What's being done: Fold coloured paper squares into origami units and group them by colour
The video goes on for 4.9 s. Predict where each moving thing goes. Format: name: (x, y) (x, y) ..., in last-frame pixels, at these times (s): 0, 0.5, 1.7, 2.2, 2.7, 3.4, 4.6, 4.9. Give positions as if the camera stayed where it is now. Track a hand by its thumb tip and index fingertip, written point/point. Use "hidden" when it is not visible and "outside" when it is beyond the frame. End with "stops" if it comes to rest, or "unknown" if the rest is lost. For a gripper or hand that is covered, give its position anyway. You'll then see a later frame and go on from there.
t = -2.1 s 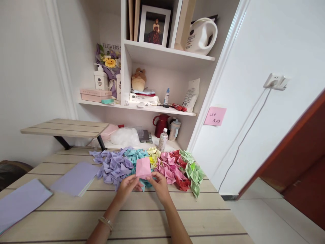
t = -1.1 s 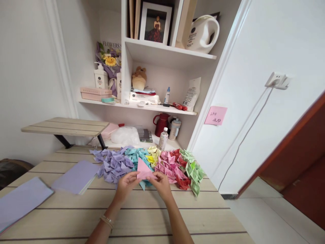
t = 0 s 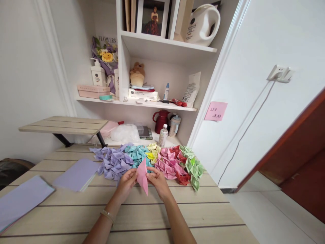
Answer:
left hand: (139, 175)/(140, 171) (140, 175)/(139, 170) (141, 181)/(140, 174) (140, 177)/(139, 173) (141, 177)/(140, 173) (140, 176)/(141, 172) (139, 176)/(140, 178) (140, 176)/(139, 174)
right hand: (148, 175)/(146, 169) (145, 180)/(144, 172) (149, 175)/(148, 174) (148, 174)/(148, 173) (148, 175)/(146, 173) (146, 177)/(144, 174) (148, 179)/(148, 178) (148, 175)/(148, 174)

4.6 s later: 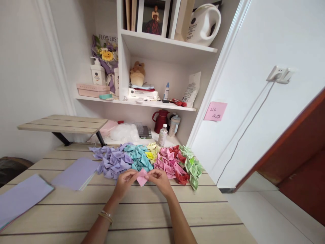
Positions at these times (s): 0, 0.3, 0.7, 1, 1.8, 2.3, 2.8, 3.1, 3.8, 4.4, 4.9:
left hand: (138, 176)/(139, 177) (139, 175)/(139, 173) (141, 180)/(140, 172) (141, 178)/(139, 173) (140, 177)/(139, 171) (141, 177)/(143, 173) (142, 178)/(143, 176) (141, 178)/(142, 173) (140, 176)/(140, 173) (143, 181)/(141, 175) (141, 178)/(142, 176)
right hand: (147, 179)/(148, 177) (148, 174)/(147, 173) (144, 181)/(144, 172) (144, 180)/(144, 170) (145, 177)/(146, 166) (145, 177)/(144, 169) (145, 177)/(145, 177) (146, 176)/(144, 177) (146, 178)/(143, 177) (143, 180)/(142, 180) (145, 179)/(143, 180)

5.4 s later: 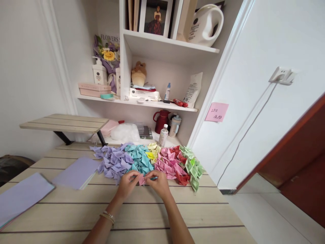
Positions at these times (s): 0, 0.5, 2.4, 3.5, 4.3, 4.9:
pink paper square: (142, 180) (145, 173) hidden hidden hidden hidden
purple paper square: (22, 197) (22, 197) (22, 197) (10, 208) (136, 166) (142, 167)
teal paper sheet: hidden hidden hidden outside (31, 200) (31, 200)
left hand: (142, 176)/(142, 180) (140, 174)/(141, 168) (142, 176)/(143, 172) (144, 178)/(146, 177) unknown
right hand: (147, 180)/(145, 180) (149, 176)/(148, 176) (173, 166)/(172, 159) (30, 205)/(35, 202) (150, 169)/(147, 166) (155, 174)/(156, 173)

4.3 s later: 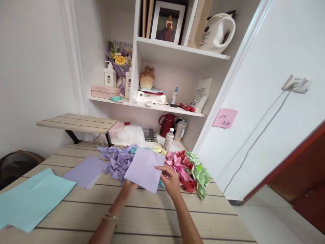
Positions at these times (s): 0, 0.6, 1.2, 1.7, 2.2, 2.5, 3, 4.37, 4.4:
purple paper square: (145, 169) (150, 170) (148, 170) (148, 170) (153, 169) (154, 170) (153, 170) (155, 176) (155, 176)
right hand: (158, 173)/(155, 170) (162, 178)/(163, 177) (153, 189)/(153, 174) (157, 181)/(158, 182) (158, 180)/(156, 180) (157, 181)/(156, 181) (157, 186)/(161, 169) (158, 179)/(156, 178) (158, 179)/(157, 178)

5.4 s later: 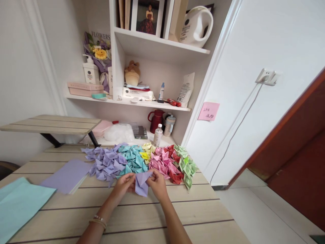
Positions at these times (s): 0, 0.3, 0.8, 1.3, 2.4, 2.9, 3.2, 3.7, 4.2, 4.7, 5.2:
purple paper square: (142, 183) (141, 185) (139, 180) (140, 180) (139, 178) (138, 177) (137, 177) (137, 175) (139, 175) (139, 178) (140, 181)
left hand: (137, 177)/(137, 177) (137, 178)/(140, 178) (135, 179)/(134, 176) (135, 177)/(133, 175) (134, 177)/(133, 175) (136, 182)/(136, 173) (135, 178)/(135, 177) (136, 179)/(136, 171) (136, 178)/(137, 174) (135, 179)/(136, 175) (136, 182)/(138, 178)
right hand: (146, 180)/(146, 176) (148, 182)/(143, 178) (144, 180)/(144, 181) (146, 176)/(147, 175) (144, 180)/(145, 174) (144, 180)/(143, 174) (144, 179)/(142, 176) (143, 179)/(142, 174) (143, 178)/(141, 171) (144, 177)/(142, 174) (142, 182)/(141, 178)

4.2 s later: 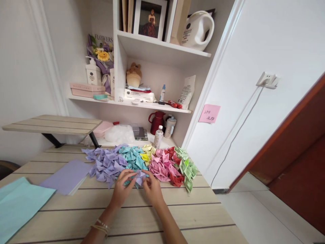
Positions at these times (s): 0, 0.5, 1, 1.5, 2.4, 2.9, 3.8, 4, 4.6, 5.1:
left hand: (136, 180)/(138, 175) (136, 181)/(137, 177) (136, 184)/(138, 180) (138, 181)/(140, 177) (138, 181)/(136, 176) (138, 181)/(138, 178) (138, 181)/(137, 177) (137, 180)/(136, 182) (139, 181)/(138, 175) (138, 179)/(137, 178)
right hand: (143, 180)/(142, 172) (144, 179)/(142, 175) (143, 184)/(141, 180) (144, 178)/(143, 178) (143, 179)/(144, 175) (143, 179)/(143, 172) (142, 179)/(142, 182) (142, 179)/(142, 180) (143, 179)/(142, 177) (141, 181)/(141, 174)

